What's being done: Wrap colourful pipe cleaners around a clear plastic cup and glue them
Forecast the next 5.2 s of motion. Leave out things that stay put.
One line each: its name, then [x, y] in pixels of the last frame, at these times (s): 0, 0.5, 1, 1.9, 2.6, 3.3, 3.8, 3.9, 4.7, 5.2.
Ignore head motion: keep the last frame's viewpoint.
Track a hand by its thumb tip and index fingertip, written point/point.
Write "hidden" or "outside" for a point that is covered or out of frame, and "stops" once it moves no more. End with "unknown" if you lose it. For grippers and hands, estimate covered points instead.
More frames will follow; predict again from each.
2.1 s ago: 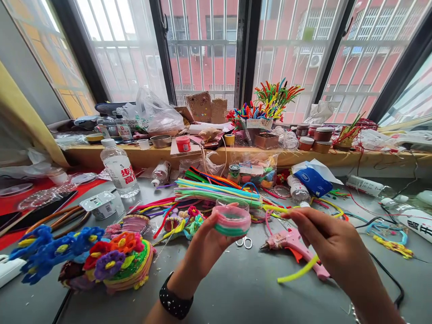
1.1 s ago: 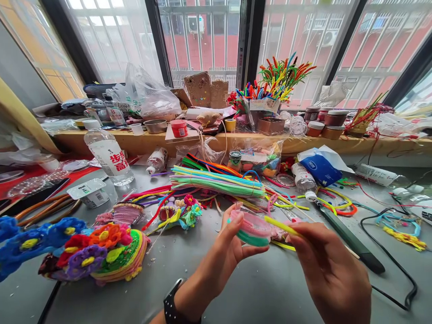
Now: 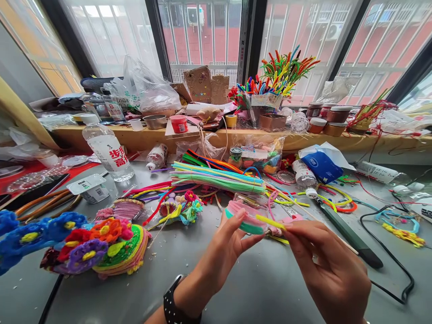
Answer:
clear plastic cup with green and pink bands: [246, 217] [247, 217] [248, 218] [247, 219] [247, 220] [245, 217] [253, 224] [254, 225] [248, 218] [243, 216]
yellow pipe cleaner: [277, 225] [273, 226] [269, 226] [267, 227] [266, 229] [277, 234] [276, 238] [277, 239] [275, 225] [271, 223]
left hand: [246, 213]/[254, 199] [245, 211]/[261, 209] [247, 213]/[264, 215] [249, 221]/[258, 207] [248, 222]/[262, 212] [239, 219]/[255, 200] [238, 223]/[268, 215] [238, 225]/[270, 219] [244, 244]/[256, 197] [241, 224]/[249, 193]
right hand: [289, 236]/[286, 233] [286, 236]/[281, 235] [284, 237]/[278, 236] [287, 238]/[276, 234] [284, 239]/[275, 236] [292, 245]/[291, 244] [294, 248]/[291, 246] [295, 248]/[291, 247] [294, 238]/[290, 236] [287, 236]/[283, 233]

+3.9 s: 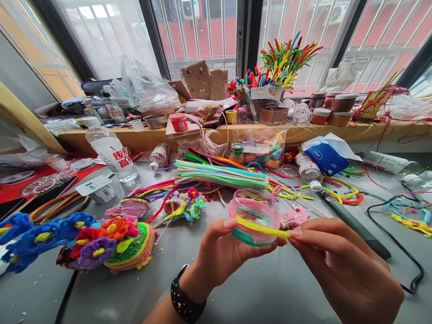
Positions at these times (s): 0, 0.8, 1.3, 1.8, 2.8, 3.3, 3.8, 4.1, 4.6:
clear plastic cup with green and pink bands: [254, 220] [248, 213] [244, 211] [244, 212] [244, 212] [242, 209] [228, 207] [223, 207] [238, 188]
yellow pipe cleaner: [278, 233] [277, 219] [273, 217] [271, 219] [272, 219] [292, 230] [271, 243] [261, 243] [277, 226]
left hand: [239, 220]/[271, 214] [245, 239]/[257, 192] [243, 219]/[250, 188] [241, 215]/[249, 185] [238, 215]/[245, 186] [239, 213]/[246, 187] [226, 204]/[234, 189] [223, 200]/[231, 190] [199, 182]/[205, 177]
right hand: [298, 241]/[293, 240] [297, 231]/[292, 229] [289, 230]/[285, 227] [290, 233]/[284, 230] [289, 233]/[284, 230] [291, 231]/[287, 219] [249, 216]/[245, 209] [236, 205]/[238, 215] [254, 179]/[252, 186]

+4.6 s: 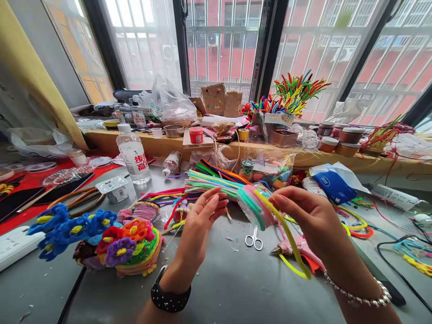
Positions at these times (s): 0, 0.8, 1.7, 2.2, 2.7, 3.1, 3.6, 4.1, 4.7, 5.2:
clear plastic cup with green and pink bands: [257, 206] [281, 199] [285, 211] [250, 215] [240, 218] [247, 222] [247, 225] [247, 227] [250, 224] [253, 223]
yellow pipe cleaner: [294, 248] [332, 264] [357, 270] [263, 260] [248, 236] [257, 238] [261, 243] [259, 249] [261, 249] [263, 235]
left hand: [220, 196]/[223, 191] [234, 206]/[229, 220] [233, 209]/[233, 226] [253, 274]/[221, 186] [260, 254]/[233, 190] [261, 258]/[243, 194] [261, 261]/[245, 198] [262, 261]/[246, 200] [262, 258]/[247, 198] [262, 255]/[247, 194]
right hand: [273, 200]/[270, 206] [313, 187]/[304, 193] [310, 188]/[299, 199] [270, 221]/[267, 231] [255, 221]/[249, 224] [259, 220]/[252, 220] [259, 222]/[257, 231] [258, 227]/[253, 229] [259, 219]/[254, 225] [260, 209]/[254, 217]

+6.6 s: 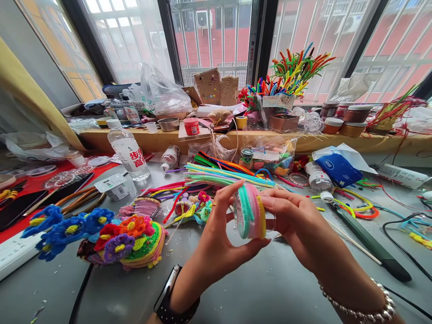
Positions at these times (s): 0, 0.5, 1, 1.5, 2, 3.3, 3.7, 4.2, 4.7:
yellow pipe cleaner: [262, 221] [261, 221] [265, 223] [265, 228] [267, 231] [267, 234] [264, 226] [262, 225] [256, 212]
left hand: [264, 240]/[243, 183] [266, 240]/[243, 185] [258, 232]/[244, 189] [257, 232]/[243, 193] [256, 232]/[241, 194] [257, 233]/[244, 195] [255, 232]/[240, 191] [256, 231]/[241, 190] [261, 235]/[239, 181]
right hand: [258, 199]/[254, 207] [258, 199]/[252, 206] [260, 207]/[259, 213] [258, 215]/[260, 221] [258, 220]/[257, 226] [258, 222]/[257, 228] [260, 215]/[256, 220] [257, 222]/[252, 228] [257, 206]/[247, 211]

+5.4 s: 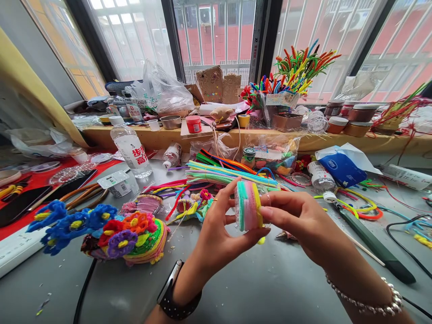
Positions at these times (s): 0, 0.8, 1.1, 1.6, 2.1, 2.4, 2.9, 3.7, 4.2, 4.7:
clear plastic cup with green and pink bands: [249, 206] [246, 203] [247, 203] [254, 214] [255, 220] [255, 222] [254, 224] [257, 223] [256, 220] [256, 218]
yellow pipe cleaner: [259, 209] [253, 202] [256, 204] [272, 223] [274, 231] [274, 234] [274, 236] [275, 235] [275, 232] [273, 228]
left hand: [266, 231]/[242, 181] [261, 224]/[239, 181] [263, 227]/[236, 177] [259, 227]/[242, 190] [261, 229]/[242, 197] [261, 229]/[241, 206] [253, 228]/[243, 212] [266, 236]/[242, 201] [261, 230]/[247, 199] [262, 231]/[243, 196]
right hand: [256, 212]/[245, 216] [253, 216]/[241, 218] [258, 216]/[242, 214] [268, 218]/[251, 212] [268, 225]/[255, 234] [264, 231]/[262, 248] [265, 233]/[256, 247] [266, 225]/[256, 245] [265, 222]/[261, 242] [267, 223]/[255, 231]

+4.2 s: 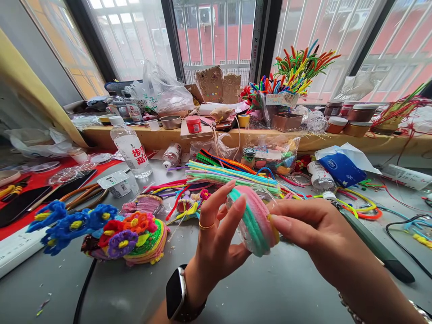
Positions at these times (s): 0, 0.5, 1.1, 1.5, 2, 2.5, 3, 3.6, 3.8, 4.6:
clear plastic cup with green and pink bands: [256, 220] [256, 218] [255, 216] [250, 204] [249, 204] [224, 191] [233, 196] [241, 196] [254, 191] [279, 180]
yellow pipe cleaner: [275, 232] [273, 228] [271, 225] [259, 206] [259, 206] [248, 222] [259, 220] [272, 236] [284, 235] [318, 221]
left hand: [261, 230]/[247, 199] [262, 231]/[243, 196] [266, 234]/[244, 190] [262, 228]/[238, 177] [260, 228]/[238, 176] [243, 203]/[222, 173] [236, 194]/[239, 184] [241, 201]/[233, 180] [217, 187]/[219, 180] [226, 191]/[227, 204]
right hand: [265, 222]/[261, 241] [267, 223]/[255, 231] [264, 224]/[248, 225] [264, 213]/[249, 201] [259, 216]/[244, 209] [287, 188]/[280, 193] [249, 228]/[249, 186] [268, 197]/[257, 204] [277, 193]/[266, 199] [306, 180]/[295, 186]

